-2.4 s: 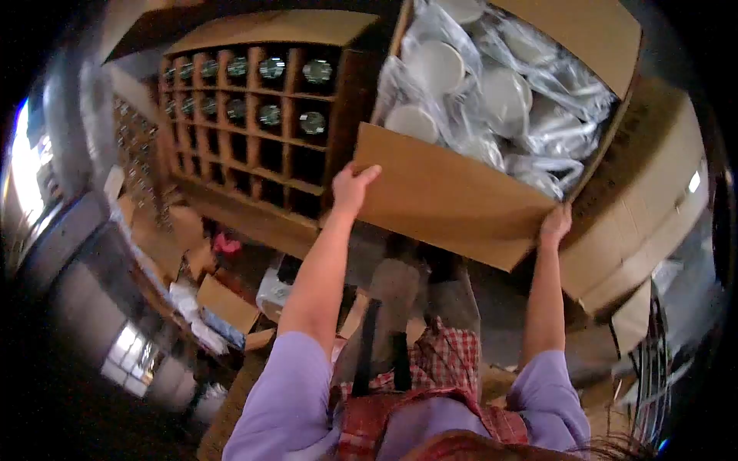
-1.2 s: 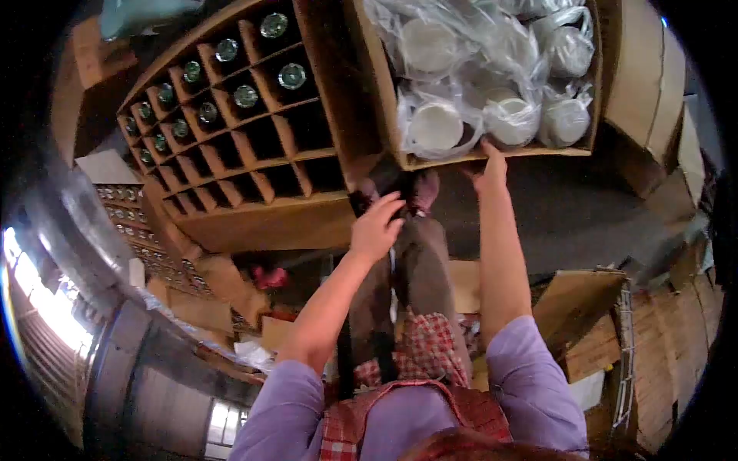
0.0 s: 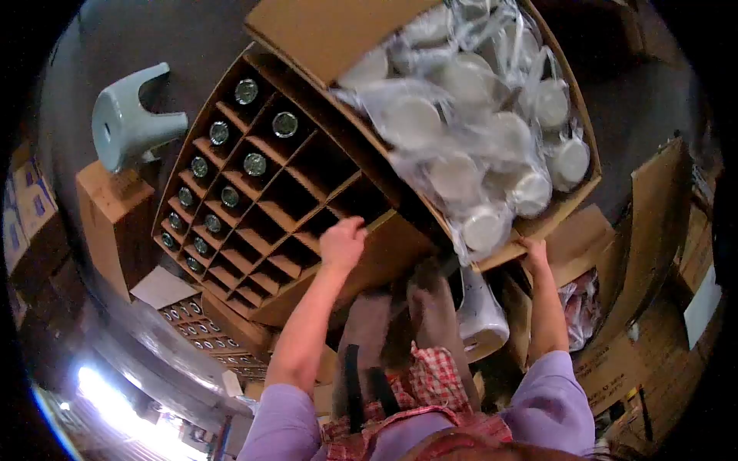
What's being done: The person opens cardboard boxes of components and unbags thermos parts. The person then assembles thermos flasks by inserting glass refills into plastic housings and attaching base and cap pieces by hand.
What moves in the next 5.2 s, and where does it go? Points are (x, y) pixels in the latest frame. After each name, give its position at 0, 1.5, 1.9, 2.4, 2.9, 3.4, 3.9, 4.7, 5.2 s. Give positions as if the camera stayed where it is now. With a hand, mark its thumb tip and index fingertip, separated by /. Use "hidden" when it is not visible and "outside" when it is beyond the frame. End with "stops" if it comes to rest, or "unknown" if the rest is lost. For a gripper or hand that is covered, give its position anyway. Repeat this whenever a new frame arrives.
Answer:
cardboard box of bagged white thermoses: (461, 133) (446, 190) (488, 188) stops
white thermos housing with handle: (482, 230) (482, 230) (482, 230) (482, 230) (495, 252) (507, 337) (367, 363) (372, 326) (362, 310)
white thermos cup cap: (482, 230) (482, 230) (482, 230) (482, 230) (498, 249) (508, 341) (458, 349) (392, 353) (385, 352)
white round thermos base: hidden hidden hidden hidden hidden hidden hidden (336, 389) (339, 365)
clear plastic bag: (480, 234) (480, 234) (480, 234) (480, 234) (491, 252) (506, 338) (370, 362) (425, 376) hidden
left hand: (366, 233)/(364, 220) (328, 21)/(324, 5) (273, 180)/(264, 164) (298, 314)/(292, 303) (343, 303)/(343, 301) (345, 394)/(340, 375) (340, 411)/(366, 391) (337, 403)/(316, 391) (324, 389)/(318, 386)
right hand: (520, 236)/(520, 233) (462, 300)/(467, 293) (468, 297)/(473, 292) (451, 306)/(451, 303) (501, 287)/(516, 270) (530, 407)/(529, 405) outside outside (403, 403)/(398, 385)

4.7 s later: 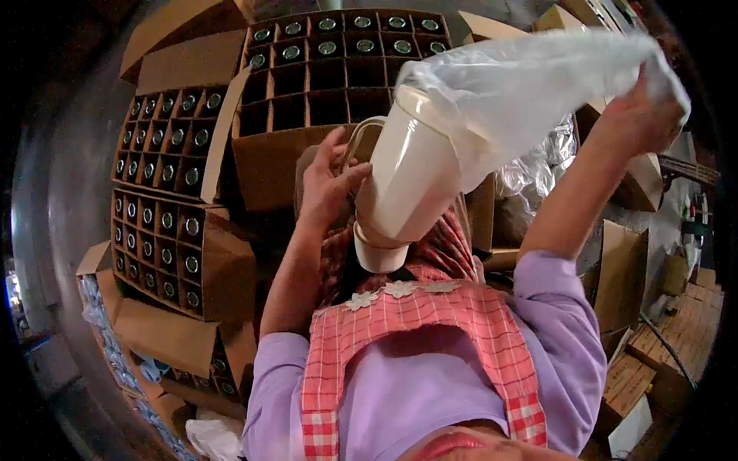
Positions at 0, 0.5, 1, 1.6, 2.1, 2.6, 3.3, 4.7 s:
white thermos housing with handle: (409, 173) (411, 158) (417, 136) (349, 78) (329, 94) (294, 104) (272, 104) (334, 158)
white thermos cup cap: (382, 250) (368, 254) (377, 234) stops
white round thermos base: (432, 101) (440, 97) (485, 89) (412, 42) (391, 45) (388, 62) (379, 75) (379, 75)
silvered glass refill: (402, 46) (402, 46) (402, 46) (402, 46) (402, 46) (402, 46) (400, 30) (396, 145)
left hand: (366, 164)/(351, 133) (351, 150)/(357, 133) (399, 228)/(349, 157) (271, 102)/(289, 95) (268, 102)/(271, 100) (247, 112)/(258, 110) (227, 113)/(235, 105) (259, 148)/(278, 135)
right hand: (591, 62)/(583, 55) (516, 126)/(509, 114) (489, 81)/(483, 92) (444, 85)/(445, 55) (420, 63)/(416, 49) (387, 77)/(383, 65) (404, 31)/(410, 14) (407, 175)/(408, 129)

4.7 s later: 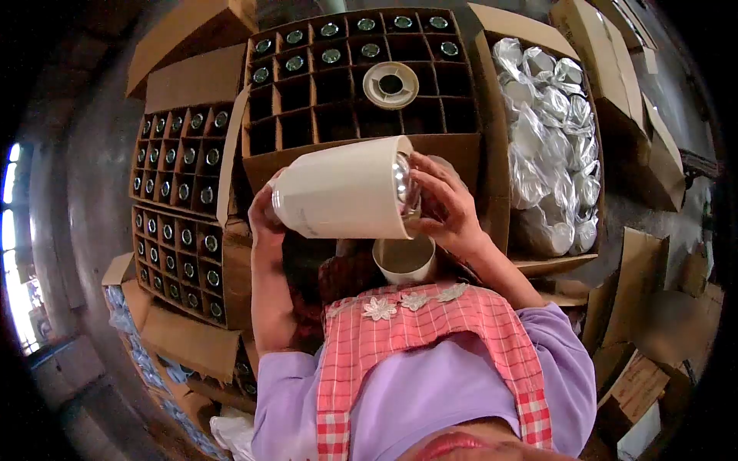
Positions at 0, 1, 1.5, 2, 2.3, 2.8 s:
white thermos housing with handle: (343, 190) (402, 166) (364, 155) (327, 156) (310, 158) (316, 206)
white round thermos base: (391, 84) (391, 84) (391, 84) (389, 85) (392, 77) (460, 125)
silvered glass refill: (402, 184) hidden hidden (354, 136) (329, 138) (338, 201)
left hand: (266, 187)/(285, 168) (313, 212)/(313, 148) (304, 166)/(305, 150) (287, 165)/(294, 154) (277, 170)/(283, 159) (272, 255)/(278, 240)
right hand: (415, 217)/(414, 170) (465, 144)/(455, 137) (409, 145)/(402, 114) (399, 101)/(394, 88) (399, 88)/(400, 71) (463, 146)/(474, 128)

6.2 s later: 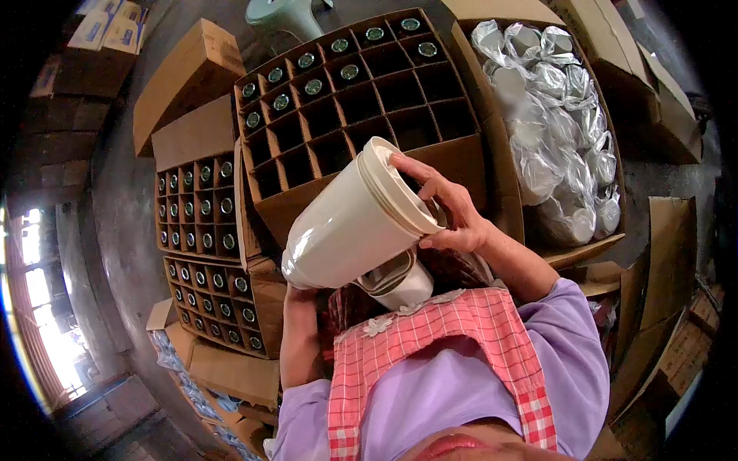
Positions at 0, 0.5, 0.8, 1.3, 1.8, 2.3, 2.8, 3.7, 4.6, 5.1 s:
white thermos housing with handle: (352, 225) (360, 209) (358, 209) (353, 197) (352, 181) (365, 226) (384, 217) (399, 206) (417, 184) (360, 256)
white round thermos base: (404, 187) (421, 141) (412, 148) (415, 122) (410, 98) (433, 199) (456, 174) (499, 153) (446, 106) (362, 205)
right hand: (425, 245)/(423, 206) (423, 176)/(426, 159) (424, 182)/(418, 143) (435, 150)/(427, 142) (441, 139)/(429, 132) (448, 199)/(438, 177) (465, 179)/(458, 163) (477, 149)/(468, 129) (465, 102)/(458, 103) (350, 178)/(357, 178)

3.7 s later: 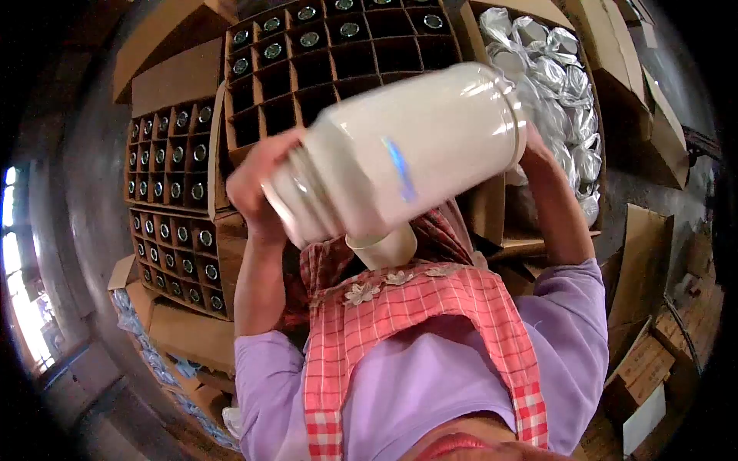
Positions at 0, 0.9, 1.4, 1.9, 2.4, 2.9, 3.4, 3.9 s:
white thermos housing with handle: (398, 150) (419, 132) (353, 193) (292, 155) (324, 125) (352, 97) (366, 177) (322, 187)
white thermos cup cap: (383, 245) (383, 245) (383, 245) (376, 243) (439, 176) (460, 165) (369, 255) (355, 271)
white round thermos base: (507, 113) (459, 61) (368, 141) (240, 124) (246, 103) (323, 46) (377, 110) (315, 119)
left hand: (309, 161)/(304, 139) (367, 207)/(381, 207) (288, 192)/(285, 170) (285, 198)/(281, 184) (333, 194)/(314, 168) (332, 164)/(337, 146) (286, 183)/(287, 167) (273, 196)/(271, 189)
right hand: (479, 113)/(471, 94) (477, 64)/(467, 66) (356, 108)/(360, 112) (383, 271)/(384, 207) (423, 189)/(439, 143) (446, 203)/(491, 138) (547, 203)/(541, 194) (443, 228)/(439, 223)

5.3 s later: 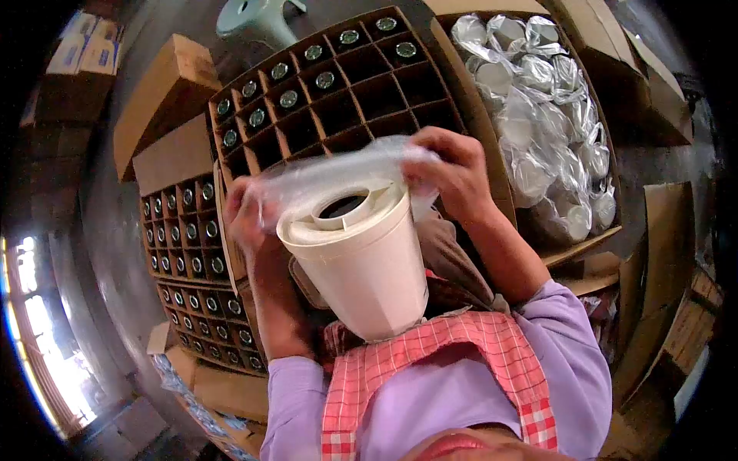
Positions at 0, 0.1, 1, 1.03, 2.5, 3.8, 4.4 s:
white thermos housing with handle: (360, 265) (360, 265) (371, 286) (371, 289) (520, 224) hidden (531, 307)
white thermos cup cap: hidden hidden hidden hidden (520, 215) hidden (533, 305)
clear plastic bag: (340, 173) (348, 204) (364, 280) (364, 284) (518, 227) hidden (529, 307)
white thermos housing with handle: hidden hidden hidden hidden hidden (494, 332) (406, 301)
clear plastic bag: hidden hidden hidden hidden hidden (504, 310) (391, 313)
left hand: (260, 188)/(264, 194) (250, 243)/(254, 247) (412, 384)/(406, 372) (411, 384)/(406, 372) (371, 304)/(364, 281) (404, 245)/(458, 236) (340, 270)/(346, 247)
right hand: (407, 166)/(404, 166) (421, 239)/(418, 236) (350, 311)/(337, 314) (350, 310)/(337, 314) (551, 223)/(548, 218) (526, 360)/(505, 346) (426, 256)/(421, 235)

